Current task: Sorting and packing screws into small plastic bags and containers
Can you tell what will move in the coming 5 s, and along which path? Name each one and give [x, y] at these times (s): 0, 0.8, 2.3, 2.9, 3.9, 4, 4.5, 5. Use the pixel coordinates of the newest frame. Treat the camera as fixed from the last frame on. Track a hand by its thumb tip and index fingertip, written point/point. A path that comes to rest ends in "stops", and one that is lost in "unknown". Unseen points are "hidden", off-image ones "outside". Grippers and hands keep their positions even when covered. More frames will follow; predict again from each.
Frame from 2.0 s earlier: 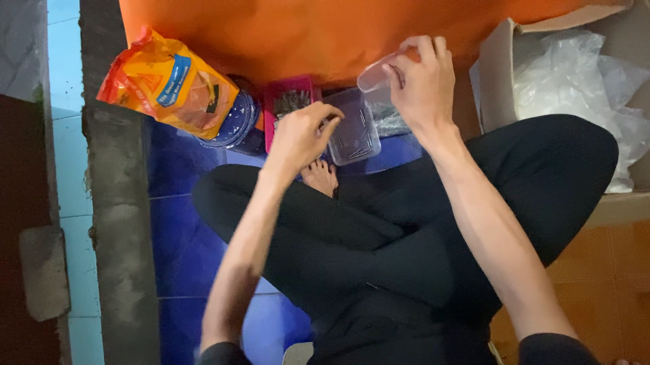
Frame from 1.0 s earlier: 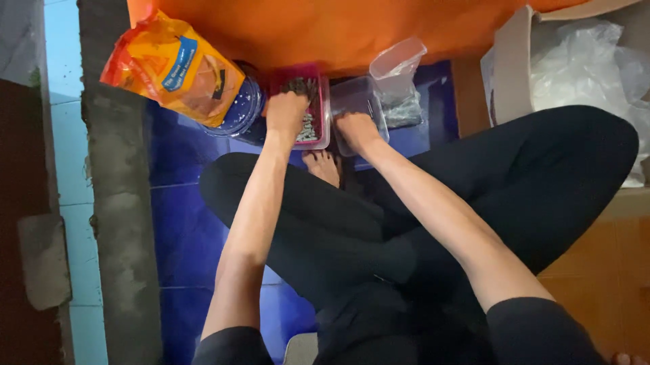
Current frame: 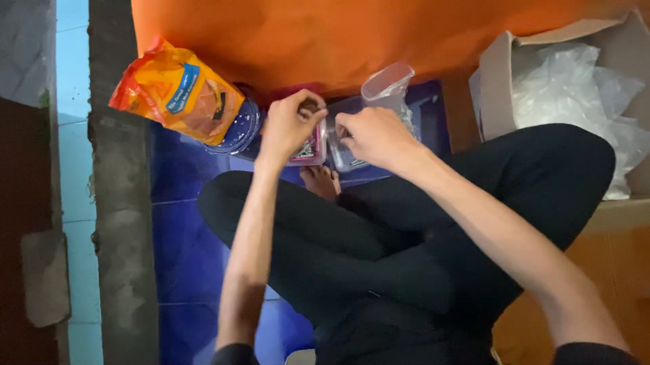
clear zip bag of screws and plugs: [390, 97] [390, 97] [390, 97] [390, 97] [383, 109] [376, 107] stops
gray wall plug: [316, 112] [345, 116] [344, 112] [345, 110] hidden hidden hidden hidden
left hand: [327, 115]/[325, 104] [350, 121]/[349, 109] [346, 114]/[346, 107] [346, 113]/[347, 105] [354, 123]/[359, 90] [349, 123]/[353, 99] [288, 134]/[292, 132] [299, 136]/[299, 133]
right hand: [347, 141]/[347, 134] [365, 115]/[364, 113] [356, 117]/[353, 99] [360, 110]/[359, 107] [387, 73]/[391, 72] [371, 88]/[367, 92] [353, 140]/[357, 142] [349, 141]/[351, 145]

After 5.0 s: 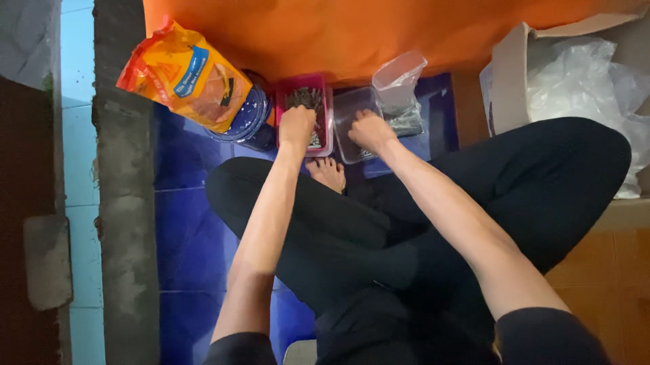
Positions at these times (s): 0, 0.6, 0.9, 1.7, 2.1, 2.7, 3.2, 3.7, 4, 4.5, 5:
gray wall plug: hidden [334, 118] [353, 118] [348, 127] [351, 122] [355, 120] [354, 119] [388, 75] hidden hidden hidden
silver screw: hidden hidden [372, 120] [372, 111] [366, 119] [368, 119] [366, 118] [400, 71] hidden hidden hidden
left hand: [306, 125]/[306, 122] [339, 124]/[344, 114] [361, 124]/[364, 115] [356, 131]/[354, 120] [358, 126]/[357, 116] [360, 124]/[360, 113] [359, 122]/[359, 112] [360, 114]/[357, 100] [382, 84]/[373, 74] [335, 96]/[337, 90] [309, 127]/[305, 120]
right hand: [357, 131]/[358, 135] [365, 131]/[360, 123] [378, 124]/[374, 119] [379, 117]/[375, 111] [373, 124]/[371, 118] [369, 127]/[365, 117] [371, 123]/[369, 117] [402, 74]/[401, 72] [401, 75]/[405, 73] [363, 102]/[361, 102] [359, 125]/[359, 124]

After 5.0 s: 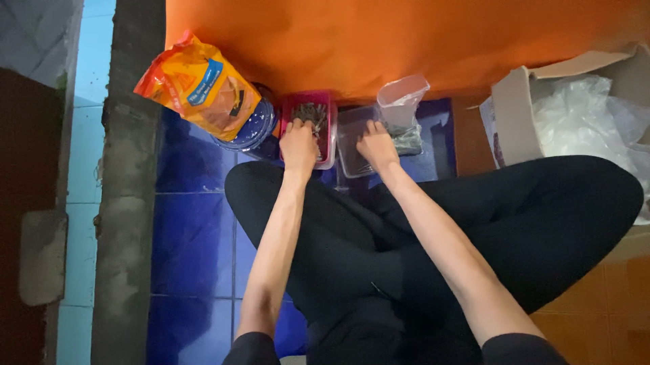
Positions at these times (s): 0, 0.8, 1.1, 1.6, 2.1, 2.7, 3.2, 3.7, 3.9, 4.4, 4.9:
gray wall plug: hidden [317, 129] [340, 121] [365, 131] [364, 131] [364, 132] [364, 133] [362, 133] [364, 133] [364, 134] [387, 104]
silver screw: hidden hidden [379, 135] [381, 127] [379, 125] [377, 128] [377, 129] [376, 130] [377, 130] [376, 132] [401, 98]
left hand: [315, 139]/[311, 132] [316, 136]/[315, 129] [337, 128]/[340, 120] [362, 137]/[363, 128] [359, 137]/[360, 128] [358, 137]/[362, 130] [355, 137]/[360, 130] [355, 136]/[358, 130] [355, 136]/[358, 130] [356, 138]/[360, 131] [365, 128]/[367, 118]
right hand: [363, 140]/[364, 140] [348, 143]/[350, 143] [386, 139]/[381, 133] [389, 127]/[384, 118] [389, 123]/[383, 115] [386, 132]/[379, 124] [386, 129]/[381, 127] [384, 128]/[381, 119] [382, 134]/[382, 125] [386, 132]/[386, 131] [406, 97]/[407, 94]

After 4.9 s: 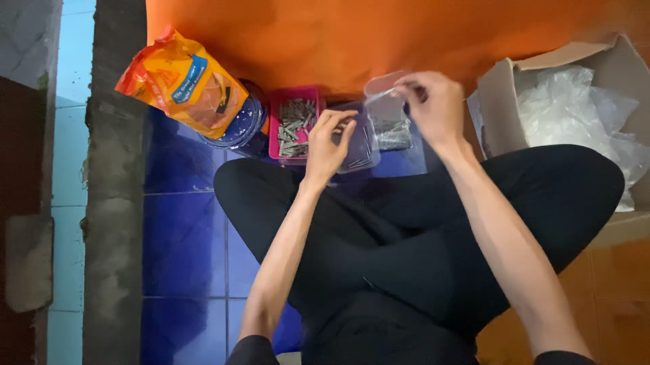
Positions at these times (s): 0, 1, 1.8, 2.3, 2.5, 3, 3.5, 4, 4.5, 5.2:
clear zip bag of screws and plugs: [388, 112] [397, 114] [386, 121] [382, 115] [372, 116] [386, 100] stops
gray wall plug: hidden hidden hidden hidden hidden hidden hidden hidden [342, 117] [352, 130]
left hand: [355, 122]/[356, 112] [380, 95]/[379, 92] [317, 108]/[322, 100] [305, 128]/[312, 123] [296, 143]/[298, 139] [303, 140]/[309, 130] [306, 144]/[308, 136] [310, 137]/[307, 134] [344, 127]/[342, 112] [350, 139]/[354, 129]
right hand: [395, 90]/[395, 87] [404, 92]/[409, 92] [394, 99]/[402, 103] [380, 107]/[389, 97] [364, 104]/[367, 95] [356, 137]/[355, 133] [354, 139]/[356, 139] [350, 144]/[356, 140] [378, 127]/[380, 122] [374, 131]/[376, 127]

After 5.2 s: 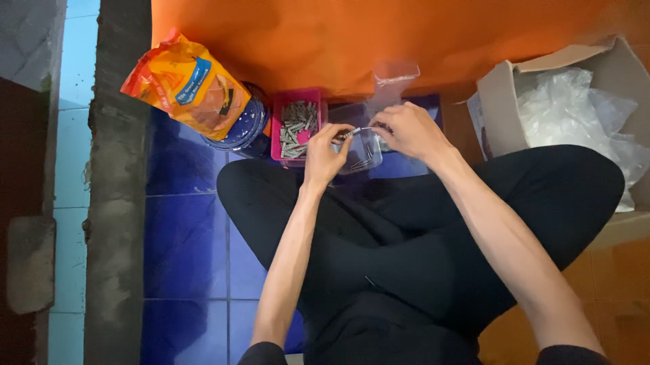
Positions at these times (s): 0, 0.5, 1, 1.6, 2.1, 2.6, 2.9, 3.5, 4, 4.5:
clear zip bag of screws and plugs: [390, 97] [390, 97] [390, 97] [390, 97] [390, 97] [390, 97] [396, 111] stops
gray wall plug: [353, 132] [355, 132] [354, 129] [355, 130] [355, 130] [365, 108] [399, 69] [387, 90] hidden hidden
silver screw: [366, 128] [367, 128] [366, 124] [367, 127] [367, 127] [377, 103] [416, 69] [399, 90] hidden hidden
left hand: [351, 140]/[355, 130] [350, 139]/[356, 130] [351, 138]/[355, 128] [350, 137]/[356, 128] [351, 136]/[356, 128] [356, 116]/[356, 107] [375, 77]/[365, 78] [384, 83]/[382, 80] [379, 81]/[382, 77] [362, 94]/[366, 86]
right hand: [375, 132]/[377, 129] [373, 132]/[372, 127] [375, 125]/[374, 119] [374, 130]/[377, 124] [374, 125]/[382, 125] [383, 103]/[387, 102] [422, 69]/[421, 64] [407, 89]/[401, 87] [413, 89]/[408, 88] [406, 90]/[402, 85]

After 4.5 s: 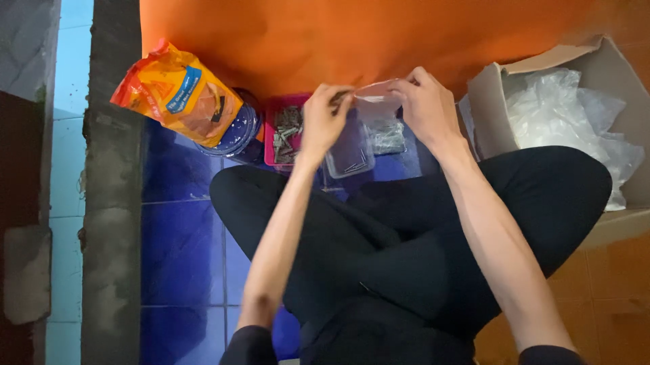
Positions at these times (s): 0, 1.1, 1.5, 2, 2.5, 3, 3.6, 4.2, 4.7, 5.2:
clear zip bag of screws and plugs: [383, 117] [367, 107] stops
gray wall plug: hidden hidden hidden hidden hidden [313, 136] [338, 137] stops
silver screw: hidden hidden hidden hidden hidden [344, 139] [353, 127] stops
left hand: [350, 97]/[354, 89] [297, 142]/[297, 141] [300, 141]/[298, 136] [298, 152]/[293, 147] [300, 145]/[298, 142] [320, 136]/[314, 123] [343, 141]/[342, 131] [344, 141]/[346, 134] [343, 136]/[345, 132] [343, 136]/[345, 132]
right hand: [394, 93]/[390, 87] [347, 158]/[344, 160] [350, 158]/[341, 156] [352, 157]/[347, 159] [353, 153]/[347, 151] [351, 143]/[348, 131] [360, 130]/[357, 119] [359, 137]/[356, 127] stops

